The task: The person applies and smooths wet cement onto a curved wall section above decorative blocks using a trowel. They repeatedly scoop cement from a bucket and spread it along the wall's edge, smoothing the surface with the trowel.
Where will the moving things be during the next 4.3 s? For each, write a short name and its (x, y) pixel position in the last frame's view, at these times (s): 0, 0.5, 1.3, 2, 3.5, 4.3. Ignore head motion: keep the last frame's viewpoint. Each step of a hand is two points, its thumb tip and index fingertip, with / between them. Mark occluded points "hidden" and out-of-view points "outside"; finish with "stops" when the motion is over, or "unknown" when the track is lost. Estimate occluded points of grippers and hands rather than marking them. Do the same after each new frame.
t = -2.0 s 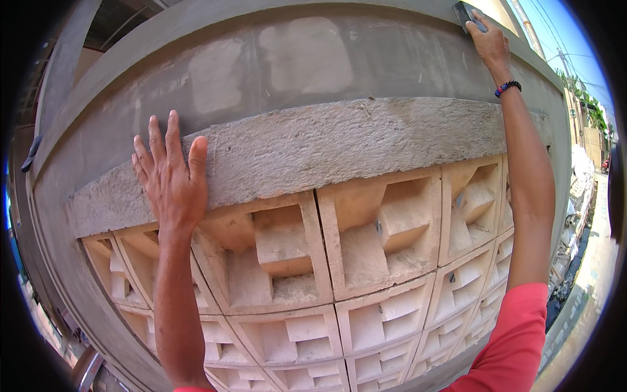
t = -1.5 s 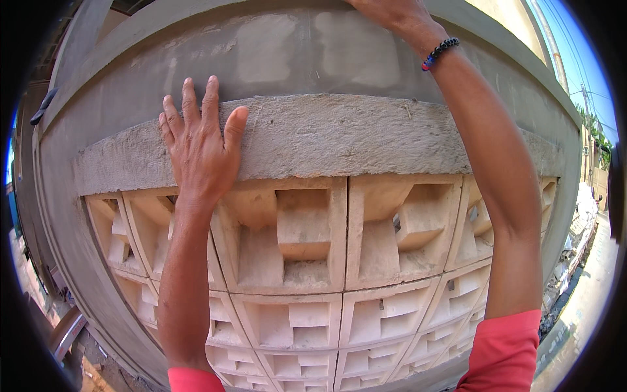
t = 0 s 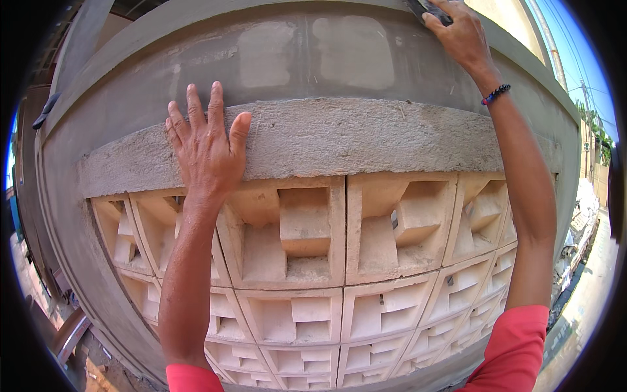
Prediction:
dark rectangular sponge float: (429, 10) outside outside outside hidden outside
left hand: (249, 117)/(216, 85) (250, 111)/(217, 84) (176, 98)/(151, 75) unknown
right hand: (427, 14)/outside outside outside outside outside outside

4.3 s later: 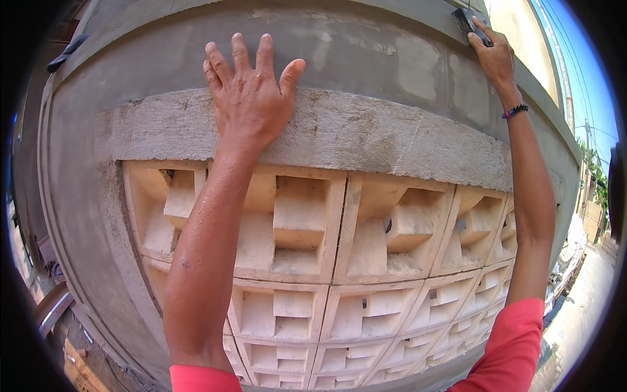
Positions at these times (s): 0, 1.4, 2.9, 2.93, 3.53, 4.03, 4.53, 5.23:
dark rectangular sponge float: (472, 26) hidden hidden hidden (539, 85) (529, 75) (521, 82) (546, 104)
right hand: (470, 34)/(474, 19) (449, 19)/(448, 2) (516, 60)/(517, 51) (508, 59)/(509, 48) (532, 88)/(536, 77) (532, 80)/(535, 71) (525, 88)/(529, 74) (545, 107)/(550, 101)

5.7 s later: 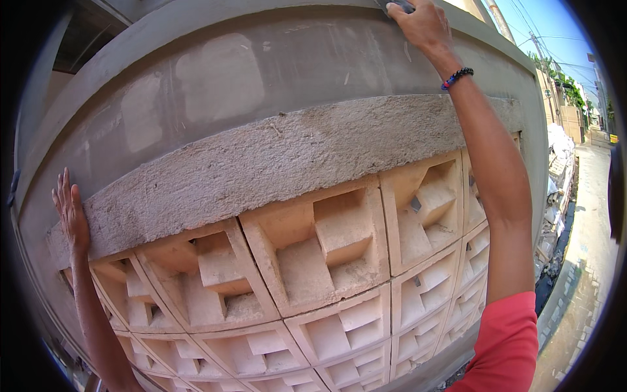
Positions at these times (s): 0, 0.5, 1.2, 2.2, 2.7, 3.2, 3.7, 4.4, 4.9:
dark rectangular sponge float: (397, 5) outside (97, 66) (100, 63) (108, 35) (109, 37) (109, 32) (99, 52) (159, 13)
left hand: (77, 186)/(65, 167) (89, 180)/(76, 161) unknown
right hand: (396, 4)/outside outside (99, 68)/(98, 47) (99, 67)/(95, 49) (105, 47)/(105, 29) (108, 45)/(112, 25) (105, 45)/(113, 20) (96, 66)/(97, 45) (151, 29)/(160, 4)

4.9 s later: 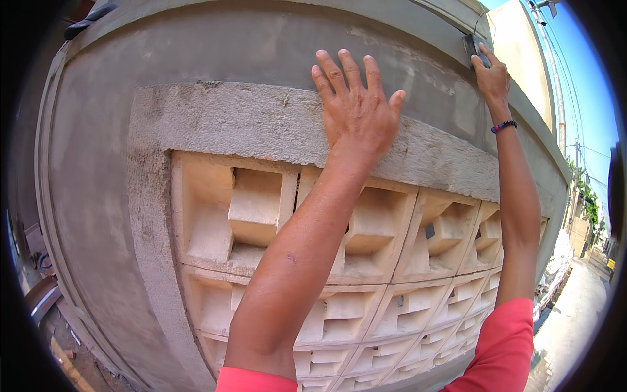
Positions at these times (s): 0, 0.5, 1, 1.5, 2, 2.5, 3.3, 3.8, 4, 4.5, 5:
dark rectangular sponge float: (477, 49) (404, 26) (456, 50) (476, 60) (492, 69) (504, 77) (442, 23) (480, 55) outside outside outside
left hand: (397, 90)/(365, 55) (387, 91)/(354, 54) (382, 92)/(353, 55) (379, 93)/(348, 54) (368, 90)/(338, 52) (375, 91)/(347, 54) (403, 89)/(373, 50) (262, 61)/(227, 32) (256, 69)/(221, 42) unknown
right hand: (468, 52)/(474, 40) (411, 32)/(415, 12) (456, 56)/(463, 42) (501, 70)/(506, 63) (497, 76)/(502, 65) (503, 83)/(508, 73) (440, 26)/(444, 13) (473, 56)/(479, 45) (393, 7)/outside outside outside

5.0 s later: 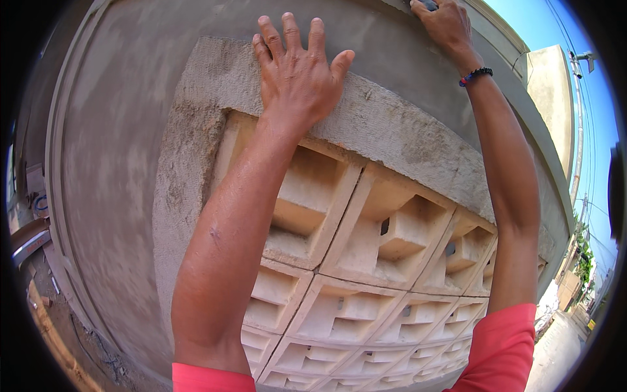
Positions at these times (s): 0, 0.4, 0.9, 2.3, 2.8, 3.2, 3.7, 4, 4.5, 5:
dark rectangular sponge float: (424, 4) (446, 5) (439, 6) (466, 35) (493, 55) (535, 119) (470, 48) (533, 119) (523, 100) (462, 37)
right hand: (429, 8)/outside (450, 16)/(453, 2) (440, 9)/outside (466, 38)/(472, 25) (491, 63)/(499, 53) (527, 118)/(534, 109) (468, 66)/(473, 47) (524, 118)/(531, 107) (520, 111)/(523, 94) (465, 56)/(466, 39)

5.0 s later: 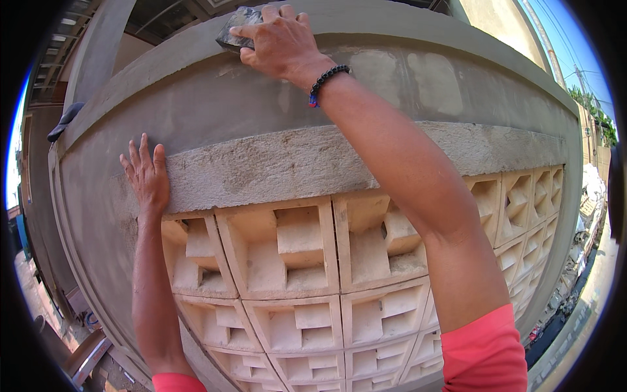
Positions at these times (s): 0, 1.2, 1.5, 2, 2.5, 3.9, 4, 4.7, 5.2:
dark rectangular sponge float: (242, 28) (466, 23) (452, 38) (467, 45) hidden (434, 11) (416, 6) (342, 15) (375, 7)
right hand: (258, 41)/(251, 23) (459, 29)/(464, 17) (456, 48)/(457, 29) (472, 43)/(470, 27) (469, 36)/(467, 20) (430, 17)/(432, 2) (414, 13)/outside (356, 23)/(341, 3) (371, 14)/outside

